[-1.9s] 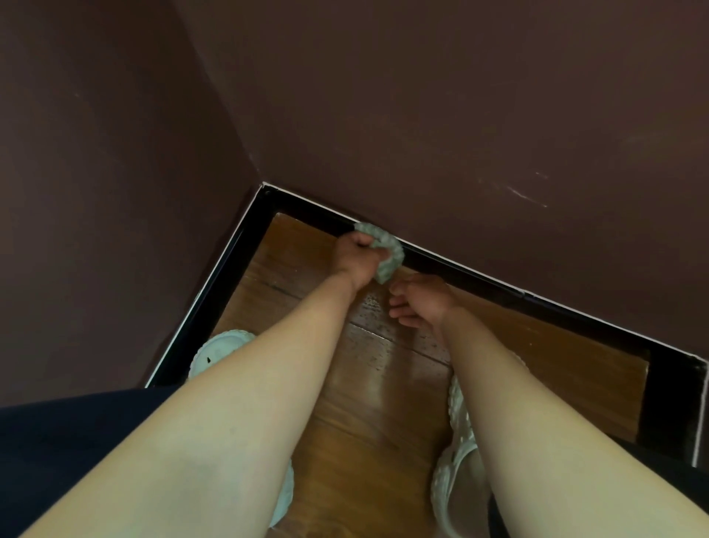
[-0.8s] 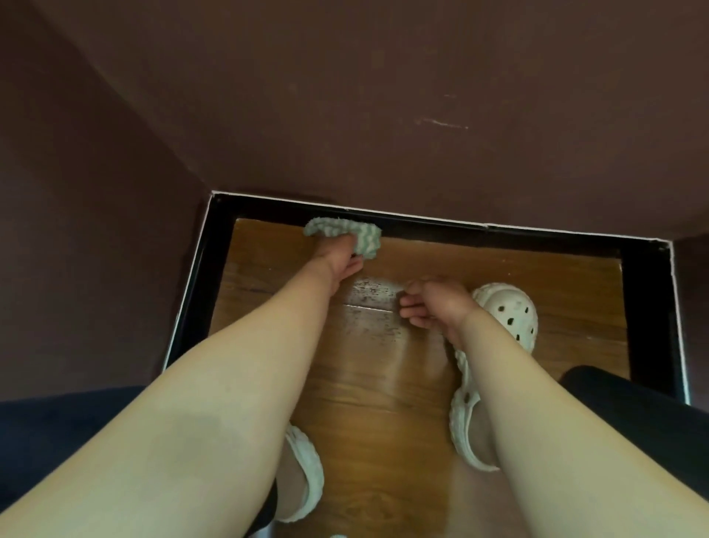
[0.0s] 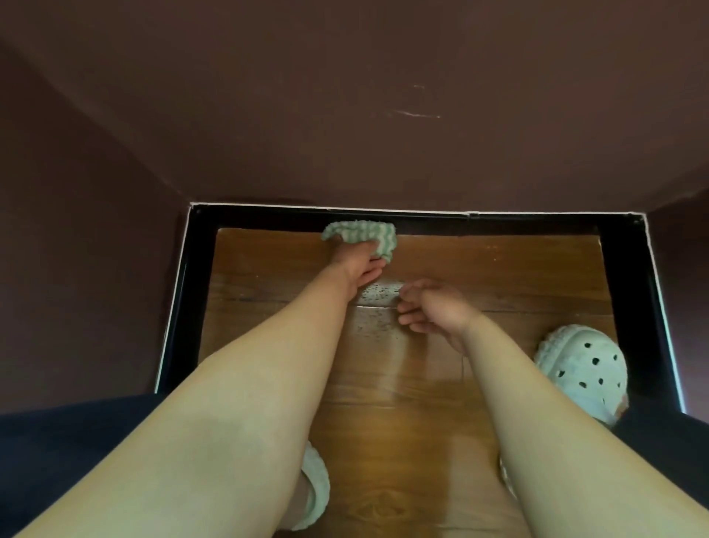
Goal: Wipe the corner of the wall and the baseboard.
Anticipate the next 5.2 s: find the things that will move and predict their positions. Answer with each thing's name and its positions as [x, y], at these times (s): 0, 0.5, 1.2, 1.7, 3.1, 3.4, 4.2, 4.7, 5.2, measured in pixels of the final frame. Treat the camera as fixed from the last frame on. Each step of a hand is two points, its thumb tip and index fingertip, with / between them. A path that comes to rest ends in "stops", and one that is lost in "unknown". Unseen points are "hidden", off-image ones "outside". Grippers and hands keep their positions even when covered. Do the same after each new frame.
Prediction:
light green cleaning cloth: [368, 234] [358, 236] [350, 229] [360, 212] [364, 221] [438, 228] [444, 225] [455, 227] [470, 225]
left hand: [375, 241]/[366, 238] [356, 242]/[350, 240] [333, 230]/[317, 223] [370, 221]/[353, 210] [363, 228]/[351, 209] [428, 248]/[429, 217] [433, 240]/[429, 210] [440, 239]/[446, 210] [455, 228]/[464, 210]
right hand: [405, 293]/[399, 293] [416, 283]/[409, 285] [398, 272]/[392, 271] [412, 286]/[407, 286] [424, 284]/[416, 287] [437, 295]/[433, 299] [473, 304]/[471, 308] [479, 299]/[475, 303] [475, 304]/[473, 306]

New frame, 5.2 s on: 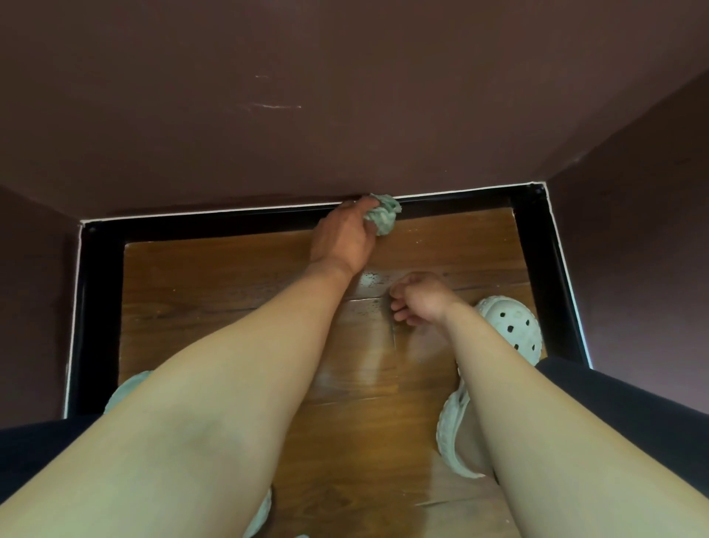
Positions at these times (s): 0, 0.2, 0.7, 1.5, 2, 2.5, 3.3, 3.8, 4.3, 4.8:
light green cleaning cloth: [382, 213] [349, 234] [360, 241] [432, 248] [442, 261] [426, 280] [445, 271] [503, 281] [471, 242] [424, 213]
left hand: [367, 217]/[376, 198] [329, 229]/[334, 220] [349, 242]/[352, 241] [435, 267]/[438, 245] [430, 272]/[446, 263] [414, 274]/[438, 264] [457, 258]/[458, 211] [487, 239]/[490, 240] [451, 223]/[467, 233] [413, 213]/[432, 214]
right hand: [396, 291]/[392, 294] [401, 287]/[393, 292] [400, 286]/[394, 288] [427, 286]/[420, 288] [439, 298]/[432, 297] [440, 294]/[432, 294] [476, 265]/[472, 249] [542, 242]/[517, 270] [492, 247]/[492, 236] [503, 222]/[483, 233]

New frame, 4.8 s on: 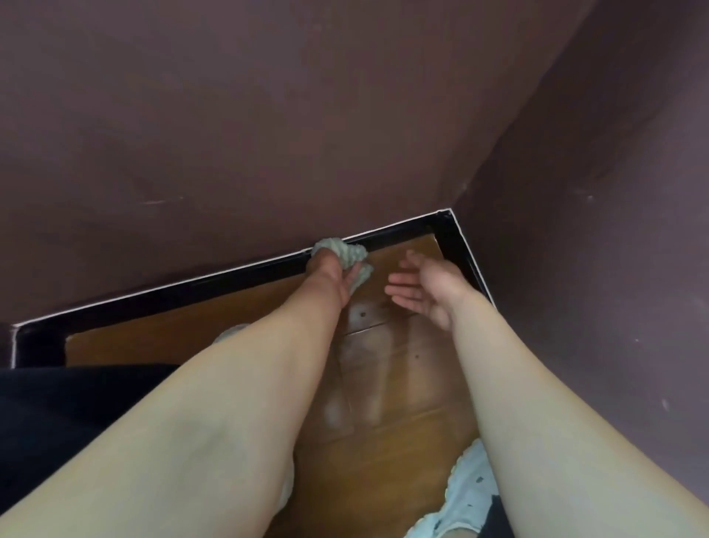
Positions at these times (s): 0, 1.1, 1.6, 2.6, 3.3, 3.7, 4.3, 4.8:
light green cleaning cloth: [346, 256] [397, 242] [430, 230] [445, 220] [448, 229] [478, 296] [483, 312] [436, 308]
left hand: [335, 258]/[355, 255] [378, 241]/[397, 236] [415, 237]/[433, 232] [445, 223]/[446, 238] [448, 225]/[438, 239] [475, 295]/[465, 305] [471, 316]/[465, 321] [418, 304]/[431, 303]
right hand: [409, 254]/[397, 266] [443, 260]/[427, 271] [465, 297]/[458, 302] [475, 301]/[466, 304] [461, 315]/[454, 314] [446, 317]/[441, 315] [459, 340]/[450, 337] [429, 355]/[423, 357]

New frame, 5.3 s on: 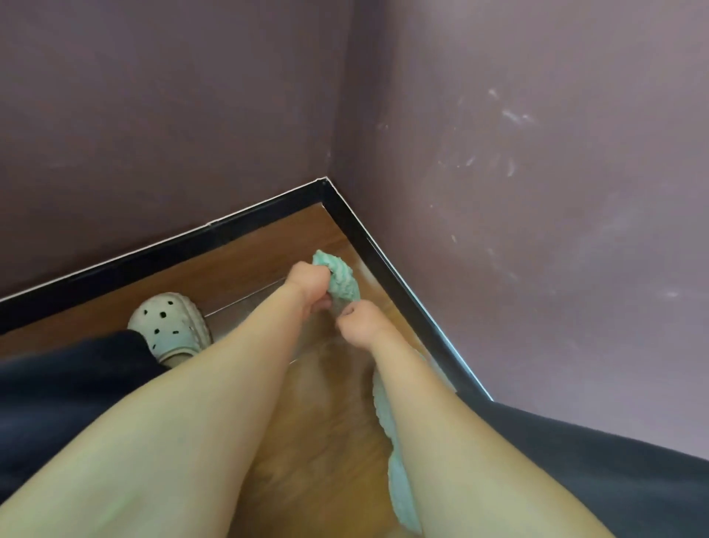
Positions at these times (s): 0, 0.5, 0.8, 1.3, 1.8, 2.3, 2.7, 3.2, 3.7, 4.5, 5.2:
light green cleaning cloth: [339, 277] [383, 302] [407, 286] [372, 280] [378, 263] [383, 261] [401, 289] [423, 321] [443, 336] [422, 315] [435, 330]
left hand: [323, 274]/[327, 276] [371, 300]/[369, 302] [400, 294]/[392, 290] [364, 281]/[358, 282] [384, 264]/[376, 265] [392, 258]/[381, 259] [402, 285]/[393, 287] [425, 317]/[415, 319] [441, 339]/[433, 336] [424, 314]/[417, 309] [441, 331]/[433, 332]
right hand: [342, 321]/[340, 326] [419, 349]/[413, 353] [433, 336]/[426, 345] [393, 310]/[389, 292] [390, 316]/[385, 319] [398, 331]/[391, 335] [403, 344]/[398, 346] [411, 360]/[405, 365] [423, 380]/[414, 382] [430, 378]/[420, 375] [437, 374]/[431, 370]

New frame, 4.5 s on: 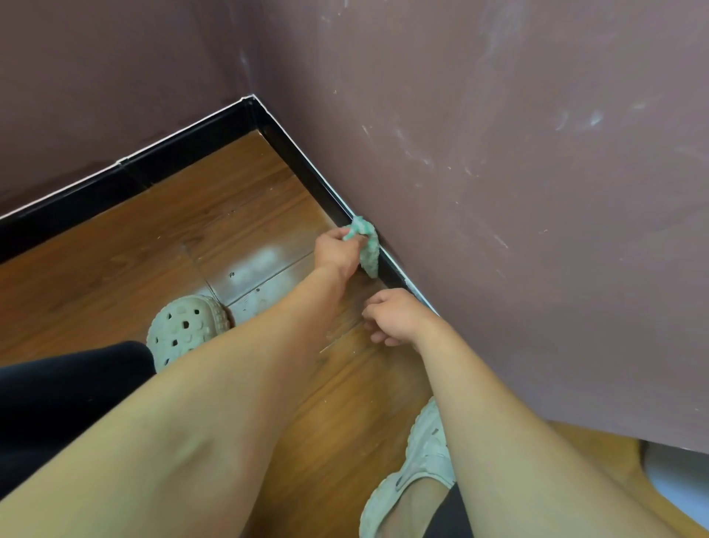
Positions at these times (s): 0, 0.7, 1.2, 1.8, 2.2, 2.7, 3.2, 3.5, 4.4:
light green cleaning cloth: [366, 241] [379, 256] [333, 202] [334, 209] [361, 246] [377, 302] [464, 355] [421, 322] [424, 309]
left hand: [367, 240]/[360, 236] [385, 257]/[378, 259] [325, 195]/[335, 196] [339, 222]/[347, 218] [344, 255]/[348, 248] [355, 293]/[366, 295] [442, 342]/[455, 340] [398, 321]/[404, 309] [424, 313]/[420, 306]
right hand: [368, 308]/[360, 307] [375, 303]/[372, 300] [371, 278]/[362, 281] [371, 279]/[361, 283] [358, 313]/[352, 316] [404, 375]/[397, 380] [454, 405]/[440, 390] [464, 379]/[453, 371] [423, 352]/[415, 346]

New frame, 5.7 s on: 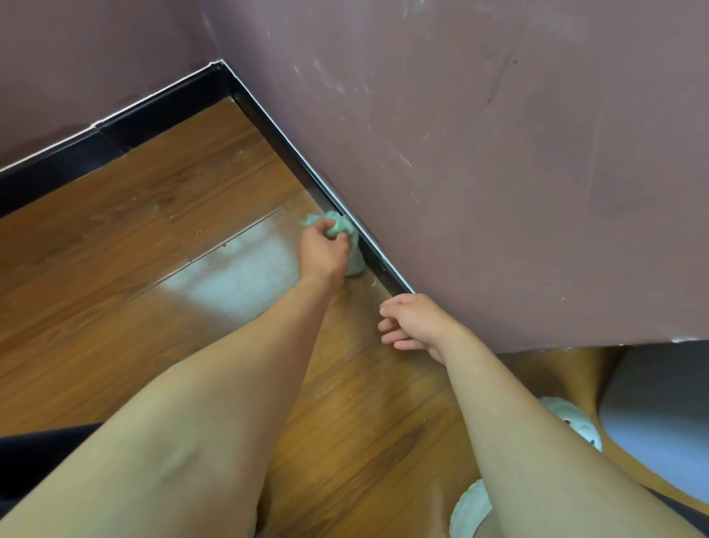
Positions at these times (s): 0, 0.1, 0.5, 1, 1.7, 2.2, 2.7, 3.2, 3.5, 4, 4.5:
light green cleaning cloth: [341, 234] [325, 214] [358, 272] [369, 281] [362, 290] [386, 267] [383, 264] [391, 280] [422, 312] [428, 322] [436, 354]
left hand: [344, 232]/[334, 222] [338, 230]/[331, 217] [353, 297]/[362, 288] [371, 313]/[384, 296] [358, 307]/[360, 291] [397, 284]/[382, 279] [377, 266]/[378, 257] [385, 281]/[383, 278] [424, 318]/[413, 312] [426, 325]/[418, 318] [435, 358]/[418, 352]
right hand: [385, 309]/[377, 309] [388, 309]/[380, 309] [390, 309]/[382, 311] [395, 318]/[388, 317] [387, 331]/[379, 333] [392, 337]/[387, 335] [412, 340]/[404, 339] [415, 361]/[406, 359] [437, 372]/[428, 369] [452, 403]/[444, 401] [487, 415]/[480, 416]

